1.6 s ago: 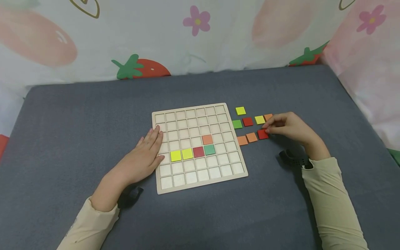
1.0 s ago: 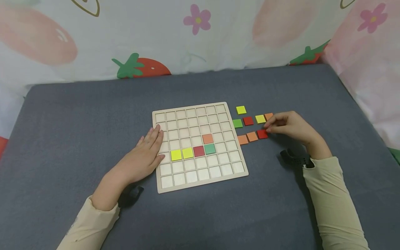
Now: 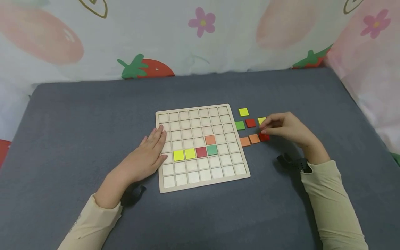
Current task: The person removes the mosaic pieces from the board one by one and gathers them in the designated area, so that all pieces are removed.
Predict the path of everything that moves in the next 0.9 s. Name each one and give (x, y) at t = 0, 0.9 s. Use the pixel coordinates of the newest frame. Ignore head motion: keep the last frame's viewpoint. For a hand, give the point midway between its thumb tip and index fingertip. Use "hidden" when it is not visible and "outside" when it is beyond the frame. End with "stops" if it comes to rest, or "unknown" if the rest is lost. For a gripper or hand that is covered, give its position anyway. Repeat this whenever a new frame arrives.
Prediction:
right hand: (253, 130) (229, 133)

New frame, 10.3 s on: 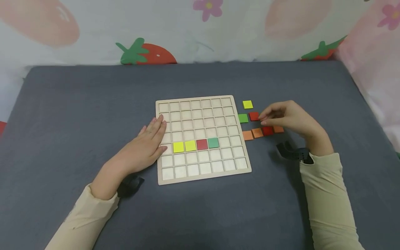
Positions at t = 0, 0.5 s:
right hand: (254, 122) (237, 129)

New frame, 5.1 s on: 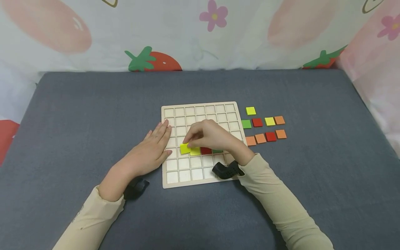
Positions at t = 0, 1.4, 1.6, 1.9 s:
yellow square tile: (185, 149) (205, 146) (206, 147) hidden
right hand: (185, 144) (204, 142) (205, 142) unknown

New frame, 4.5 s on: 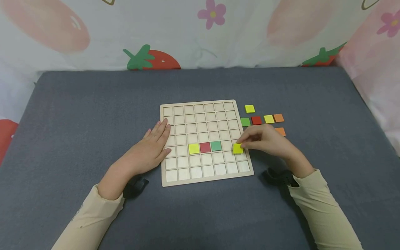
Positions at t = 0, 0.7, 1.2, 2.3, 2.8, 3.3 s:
yellow square tile: (238, 149) (246, 149) (252, 151) (254, 154) stops
right hand: (234, 145) (242, 145) (248, 147) (250, 149) (251, 148) (248, 145)

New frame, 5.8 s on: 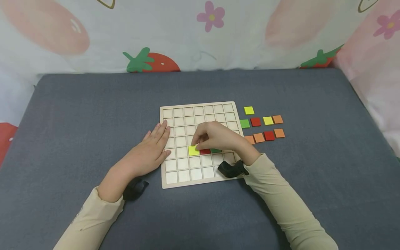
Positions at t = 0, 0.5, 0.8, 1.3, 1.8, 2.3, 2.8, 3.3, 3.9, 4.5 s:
yellow square tile: hidden (194, 150) (194, 151) (194, 152) (194, 151) (197, 151) (201, 152) (210, 153) (220, 155) (224, 154)

